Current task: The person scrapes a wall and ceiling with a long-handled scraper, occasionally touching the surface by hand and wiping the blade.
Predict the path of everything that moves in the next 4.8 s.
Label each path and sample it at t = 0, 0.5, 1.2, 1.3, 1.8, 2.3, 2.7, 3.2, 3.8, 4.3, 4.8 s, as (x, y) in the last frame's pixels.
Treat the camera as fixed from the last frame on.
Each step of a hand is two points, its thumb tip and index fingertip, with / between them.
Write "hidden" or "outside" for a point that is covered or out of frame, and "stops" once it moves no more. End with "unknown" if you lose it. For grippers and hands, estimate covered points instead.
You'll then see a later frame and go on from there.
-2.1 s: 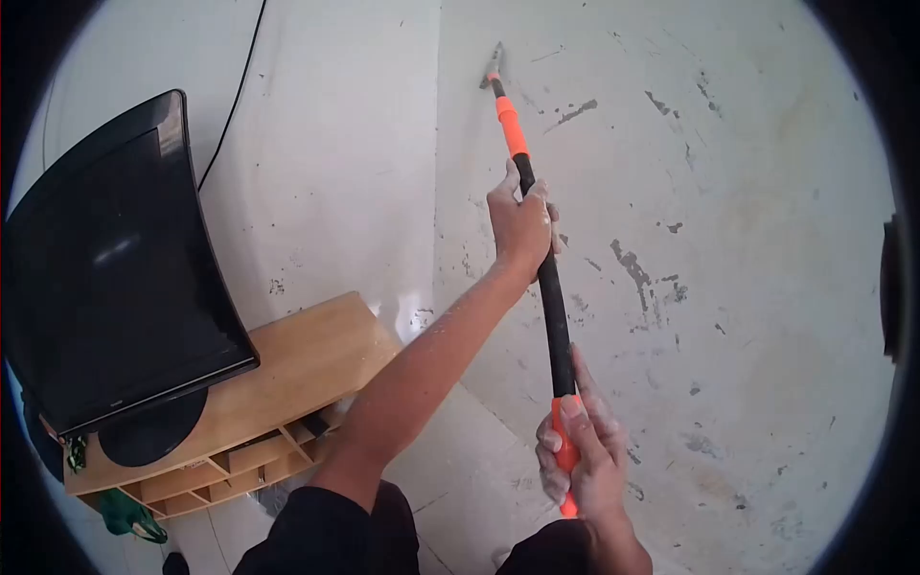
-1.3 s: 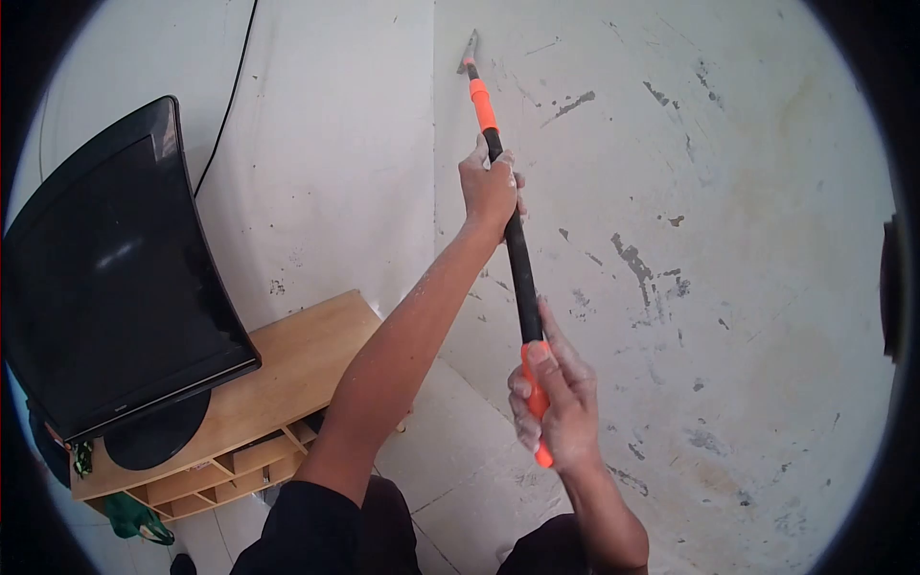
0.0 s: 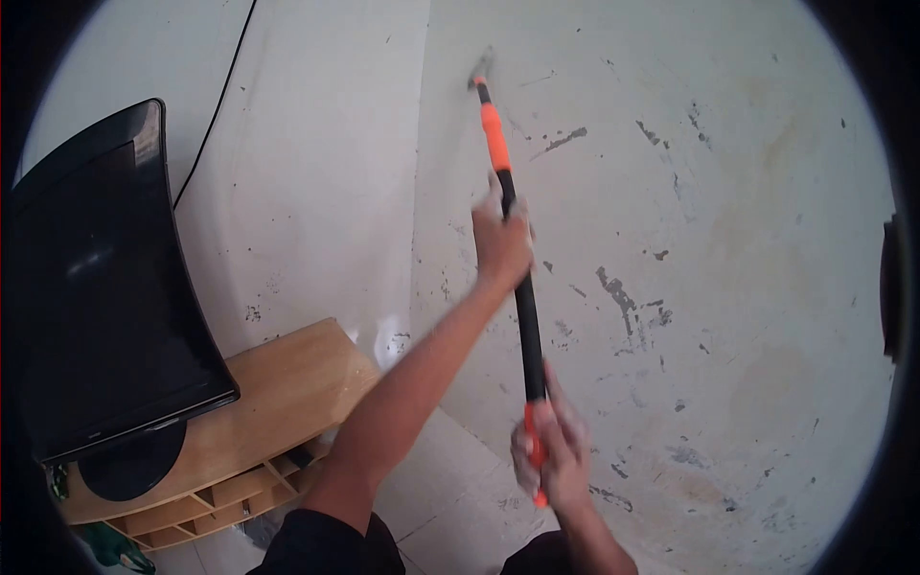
orange and black long-handled scraper: (522, 280) (530, 286) (496, 201) (526, 238) (622, 351) (627, 383) (639, 393) (640, 427) (595, 386) (659, 476) (624, 424)
left hand: (524, 200)/(504, 177) (533, 207)/(505, 181) (495, 127)/(497, 128) (524, 159)/(519, 151) (638, 299)/(596, 254) (648, 334)/(608, 285) (657, 352)/(619, 309) (654, 392)/(612, 354) (595, 328)/(556, 298) (677, 503)/(639, 462) (631, 397)/(592, 352)
right hand: (541, 408)/(545, 367) (552, 429)/(553, 384) (524, 315)/(524, 279) (557, 381)/(555, 336) (622, 523)/(623, 478) (621, 552)/(623, 508) (635, 560)/(642, 514) (649, 571)/(644, 535) (626, 526)/(623, 490) outside (656, 559)/(652, 526)

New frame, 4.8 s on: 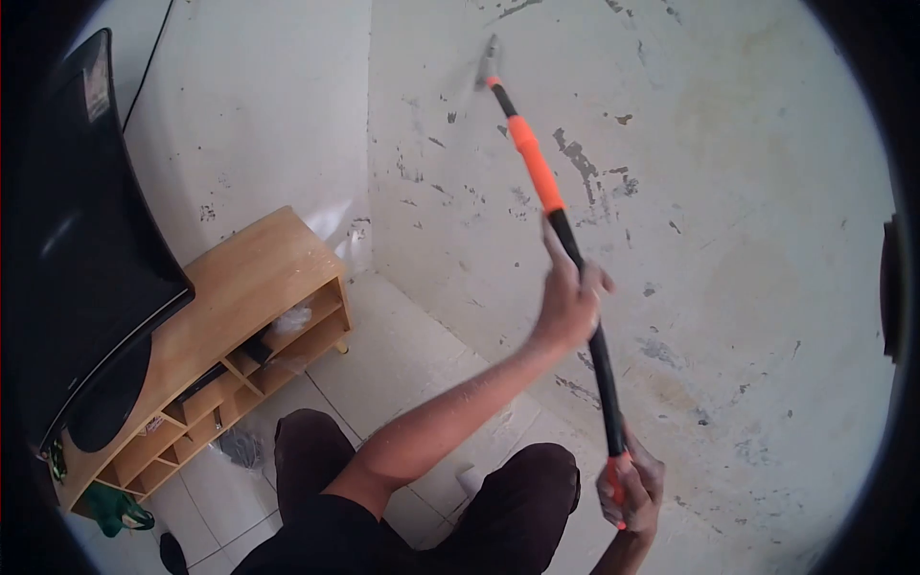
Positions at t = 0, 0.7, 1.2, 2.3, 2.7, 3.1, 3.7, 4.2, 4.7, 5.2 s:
orange and black long-handled scraper: (582, 287) (541, 286) (446, 231) (451, 266) (408, 227) (447, 218) (412, 198) (406, 208) (418, 229) (444, 257)
left hand: (590, 258)/(544, 204) (552, 270)/(513, 231) (446, 173)/(436, 161) (453, 224)/(432, 202) (410, 179)/(403, 167) (448, 184)/(436, 168) (412, 156)/(404, 150) (407, 168)/(401, 159) (422, 195)/(410, 176) (446, 227)/(430, 204)
right hand: (625, 461)/(620, 420) (591, 470)/(591, 429) (477, 352)/(488, 316) (490, 391)/(495, 359) (433, 327)/(444, 296) (499, 355)/(511, 324) (440, 282)/(456, 264) (434, 307)/(450, 284) (447, 337)/(463, 316) (489, 376)/(499, 350)

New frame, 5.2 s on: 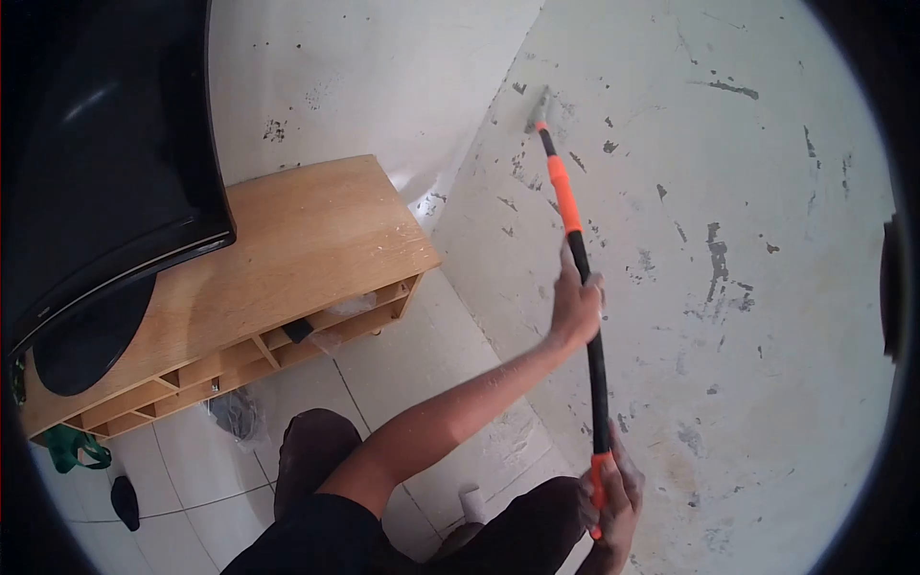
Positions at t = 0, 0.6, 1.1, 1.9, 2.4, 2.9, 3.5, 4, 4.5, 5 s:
orange and black long-handled scraper: (591, 316) (552, 307) (523, 296) (509, 304) (504, 311) (513, 328) (533, 339) (506, 315) (510, 323) (599, 351)
left hand: (596, 280)/(579, 241) (553, 262)/(547, 248) (531, 249)/(526, 242) (517, 261)/(513, 252) (512, 271)/(508, 265) (517, 284)/(514, 279) (532, 294)/(512, 270) (506, 276)/(501, 265) (511, 274)/(504, 263) (624, 381)/(582, 329)
right hand: (611, 459)/(611, 427) (576, 427)/(573, 402) (540, 414)/(542, 387) (522, 412)/(526, 386) (520, 420)/(525, 393) (531, 435)/(533, 408) (562, 439)/(558, 412) (529, 410)/(529, 387) (532, 426)/(532, 399) (609, 525)/(600, 498)

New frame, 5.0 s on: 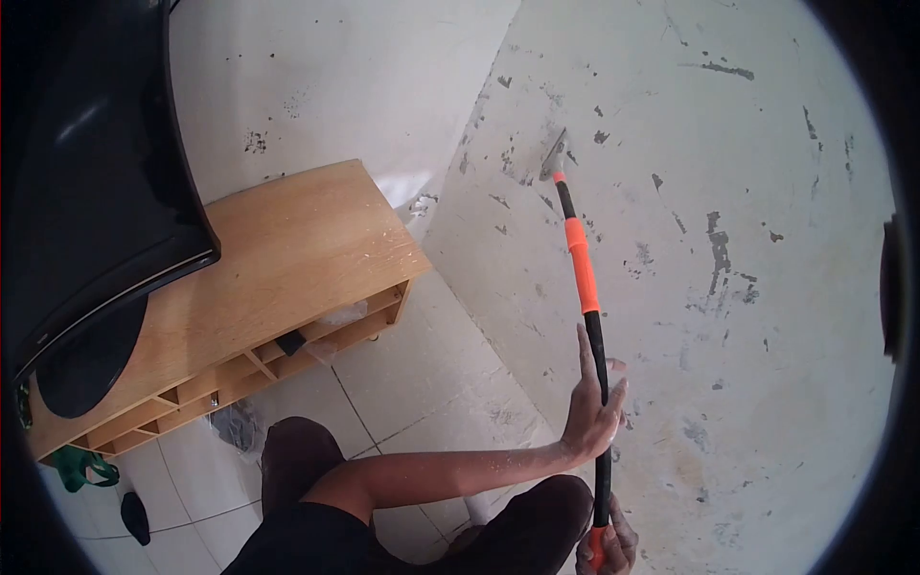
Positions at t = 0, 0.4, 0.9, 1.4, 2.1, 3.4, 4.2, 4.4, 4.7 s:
orange and black long-handled scraper: (597, 352) (537, 289) (568, 338) (551, 355) (525, 361) (567, 388) (543, 367) (509, 345) (546, 351)
left hand: (624, 384)/(578, 330) (543, 240)/(505, 205) (581, 329)/(541, 286) (561, 342)/(521, 308) (529, 329)/(492, 299) (582, 407)/(541, 359) (549, 350)/(508, 317) (515, 316)/(480, 285) (547, 320)/(509, 284)
right hand: (611, 530)/(603, 503) (563, 407)/(560, 379) (586, 486)/(582, 458) (581, 484)/(580, 458) (556, 459)/(553, 437) (607, 523)/(597, 503) (580, 476)/(578, 451) (538, 433)/(539, 408) (582, 470)/(585, 435)

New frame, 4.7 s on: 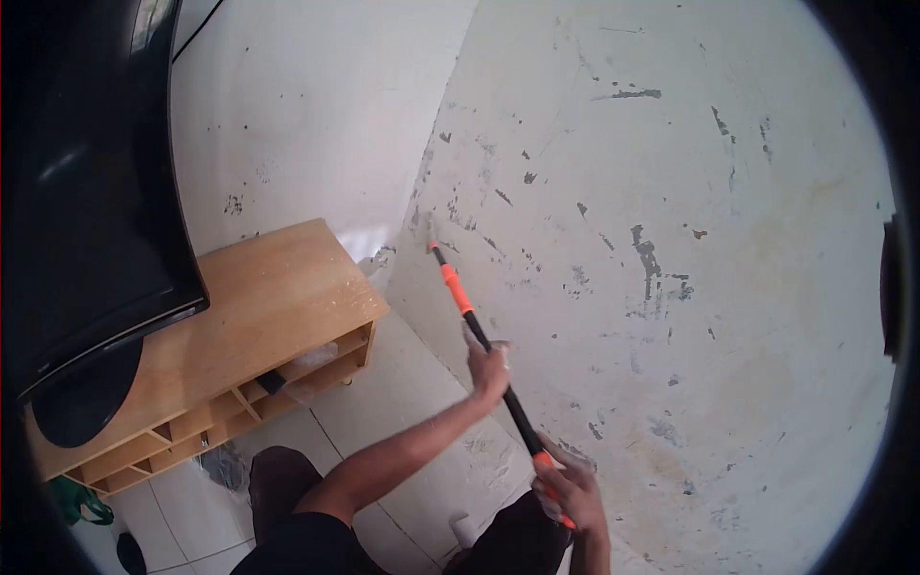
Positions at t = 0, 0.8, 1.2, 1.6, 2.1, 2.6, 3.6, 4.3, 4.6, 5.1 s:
orange and black long-handled scraper: (496, 371) (549, 272) (600, 350) (614, 371) (613, 336) (593, 417) (555, 374) (744, 350) (777, 309) (614, 324)
left hand: (498, 346)/(461, 319) (549, 244)/(511, 181) (602, 367)/(579, 291) (620, 421)/(598, 349) (607, 310)/(582, 240) (610, 463)/(587, 415) (568, 374)/(529, 340) (710, 343)/(669, 357) (732, 300)/(710, 326) (580, 321)/(572, 333)
right hand: (539, 466)/(540, 438) (574, 401)/(573, 368) (599, 513)/(591, 494) (613, 531)/(599, 545) (625, 458)/(619, 427) (610, 545)/(606, 526) (607, 483)/(592, 463) (878, 370)/(829, 395) unknown

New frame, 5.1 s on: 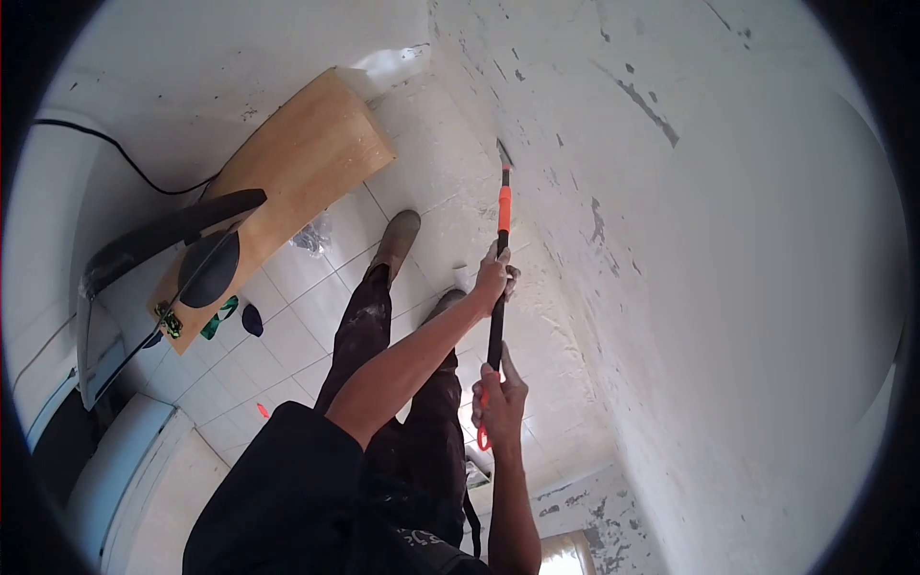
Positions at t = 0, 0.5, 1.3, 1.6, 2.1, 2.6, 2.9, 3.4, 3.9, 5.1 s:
orange and black long-handled scraper: (499, 287) (478, 298) (472, 293) (461, 271) (449, 240) (436, 222) (449, 246) (436, 221) stops
left hand: (508, 247)/(510, 242) (492, 258)/(488, 246) (491, 255)/(486, 239) (480, 232)/(475, 224) (469, 201)/(469, 196) (454, 183)/(454, 179) (470, 200)/(467, 188) (459, 188)/(458, 178) (457, 179)/(451, 168) (453, 193)/(459, 202)
right hand: (487, 367)/(500, 346) (451, 398)/(472, 373) (434, 421)/(460, 388) (421, 395)/(455, 365) (412, 344)/(440, 317) (397, 317)/(423, 291) (411, 390)/(441, 355) (391, 359)/(423, 328) (388, 333)/(413, 300) (399, 296)/(424, 276)

